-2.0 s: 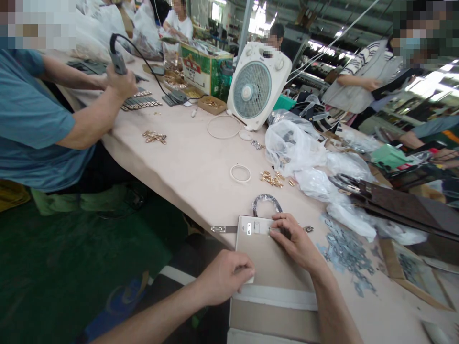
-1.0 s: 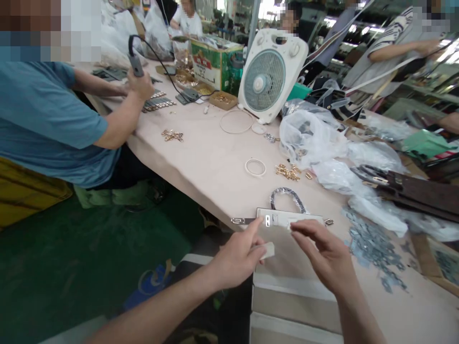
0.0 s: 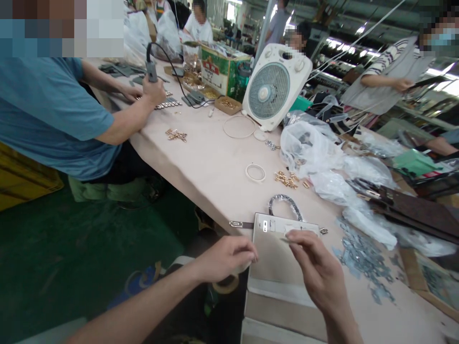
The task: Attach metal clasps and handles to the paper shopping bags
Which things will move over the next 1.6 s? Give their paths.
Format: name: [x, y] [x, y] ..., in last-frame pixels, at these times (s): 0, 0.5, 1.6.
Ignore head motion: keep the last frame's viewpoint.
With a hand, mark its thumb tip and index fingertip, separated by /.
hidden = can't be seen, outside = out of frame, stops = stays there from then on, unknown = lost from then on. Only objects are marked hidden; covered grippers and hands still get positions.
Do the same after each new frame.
beige bag panel with handle: [285, 285] [285, 285] [294, 279]
long white tape strip: [183, 261] [183, 251] [185, 236]
small piece of white tape: [285, 240] [261, 225] [264, 222]
left hand: [257, 257]/[259, 261] [245, 247]/[248, 253] [197, 181]/[198, 180]
right hand: [291, 247]/[287, 245] [267, 222]/[264, 225] [273, 213]/[271, 208]

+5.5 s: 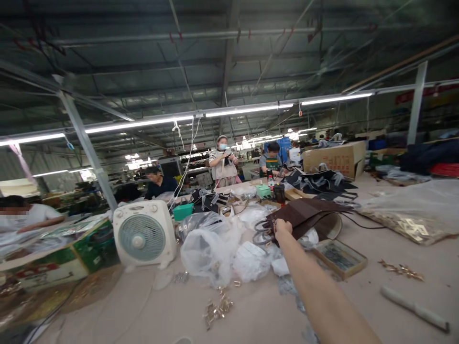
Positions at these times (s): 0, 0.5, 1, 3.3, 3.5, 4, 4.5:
dark brown bag panel with handle: hidden [304, 213] [356, 184] hidden hidden outside outside

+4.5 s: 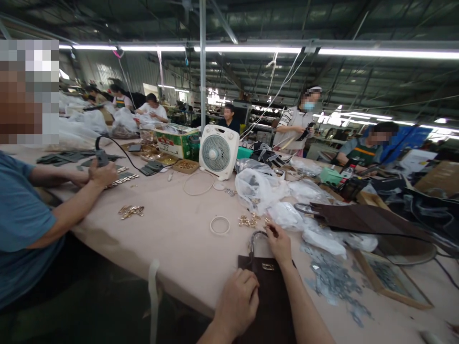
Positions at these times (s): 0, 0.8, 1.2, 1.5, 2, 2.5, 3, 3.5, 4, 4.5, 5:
dark brown bag panel with handle: [271, 301] [279, 342] stops
gold metal clasp: [268, 226] [264, 273] [265, 275] [266, 274] [266, 275] [266, 276] [266, 279] [265, 276] [263, 274] [266, 276] [269, 280]
left hand: [254, 291]/[261, 291] [265, 273]/[265, 272] [264, 277]/[265, 275] [265, 278]/[265, 275] [264, 276]/[266, 271] [266, 280]/[267, 274] [265, 280]/[267, 275] [264, 278]/[262, 267] [264, 278]/[262, 267] [264, 279]/[261, 271] [264, 282]/[264, 272]
right hand: [267, 228]/[266, 224] [269, 278]/[266, 270] [267, 283]/[268, 274] [268, 282]/[269, 274] [269, 280]/[267, 276] [270, 281]/[267, 278] [270, 281]/[268, 284] [270, 280]/[265, 274] [269, 280]/[263, 278] [271, 279]/[266, 272] [275, 281]/[269, 274]

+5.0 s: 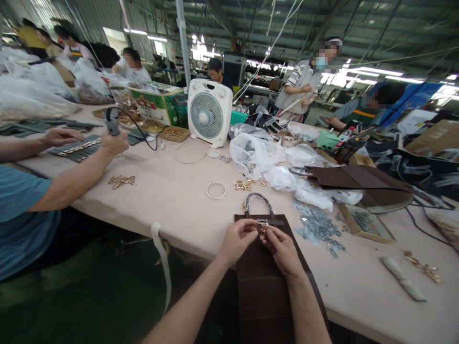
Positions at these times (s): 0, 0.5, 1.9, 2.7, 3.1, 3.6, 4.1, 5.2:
dark brown bag panel with handle: [270, 282] [270, 282] [270, 282] [271, 284] [280, 290] [276, 284] [271, 279] [271, 276]
gold metal clasp: [263, 230] [262, 233] [267, 231] [298, 237] [282, 224] [273, 228] stops
left hand: [258, 232]/[258, 224] [259, 233]/[263, 233] [260, 236]/[258, 221] [272, 235]/[270, 226] [285, 261]/[290, 253] [274, 255]/[280, 249] [257, 236]/[249, 216] [264, 224]/[262, 224]
right hand: [267, 231]/[262, 226] [266, 234]/[261, 227] [274, 230]/[271, 228] [303, 236]/[299, 236] [287, 222]/[284, 222] [277, 227]/[275, 225] [274, 228]/[272, 225] [274, 231]/[268, 226]

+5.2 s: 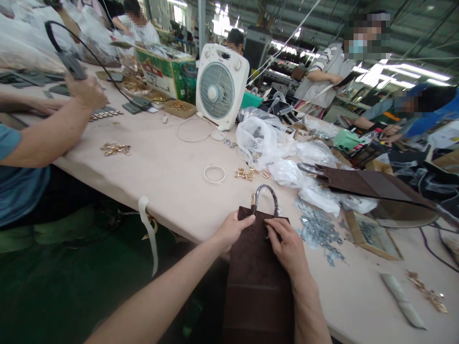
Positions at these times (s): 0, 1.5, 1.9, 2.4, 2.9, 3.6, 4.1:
dark brown bag panel with handle: [258, 277] [259, 278] [260, 278] [255, 262] [261, 246] [253, 260] [251, 266]
gold metal clasp: [268, 226] [271, 223] [268, 224] [264, 224] [261, 221] stops
left hand: [260, 218]/[258, 218] [258, 216]/[258, 215] [259, 219]/[258, 216] [251, 227]/[246, 221] [240, 211]/[238, 204] [240, 204]/[239, 210] [234, 204]/[237, 205]
right hand: [270, 228]/[264, 221] [274, 234]/[263, 217] [276, 239]/[260, 219] [273, 233]/[272, 214] [281, 199]/[281, 191] [262, 180]/[266, 175] [268, 178]/[268, 175]

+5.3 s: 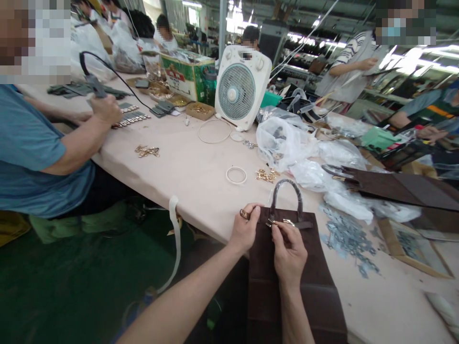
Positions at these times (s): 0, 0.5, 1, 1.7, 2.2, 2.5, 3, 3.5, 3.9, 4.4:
dark brown bag panel with handle: [290, 282] [290, 281] [289, 280] [294, 260] [294, 269] [294, 271] [295, 276] [294, 276] [296, 278] [294, 280]
left hand: [258, 207]/[265, 207] [259, 208]/[266, 207] [261, 210]/[268, 208] [263, 211]/[266, 208] [261, 212]/[264, 210] [262, 211]/[264, 209] [263, 212]/[264, 213] [258, 216]/[259, 215] [259, 219]/[261, 220] [257, 211]/[254, 218]
right hand: [276, 228]/[274, 224] [272, 226]/[273, 223] [268, 224]/[269, 222] [267, 220]/[266, 216] [266, 222]/[263, 217] [268, 221]/[267, 217] [266, 221]/[264, 218] [268, 221]/[267, 219] stops

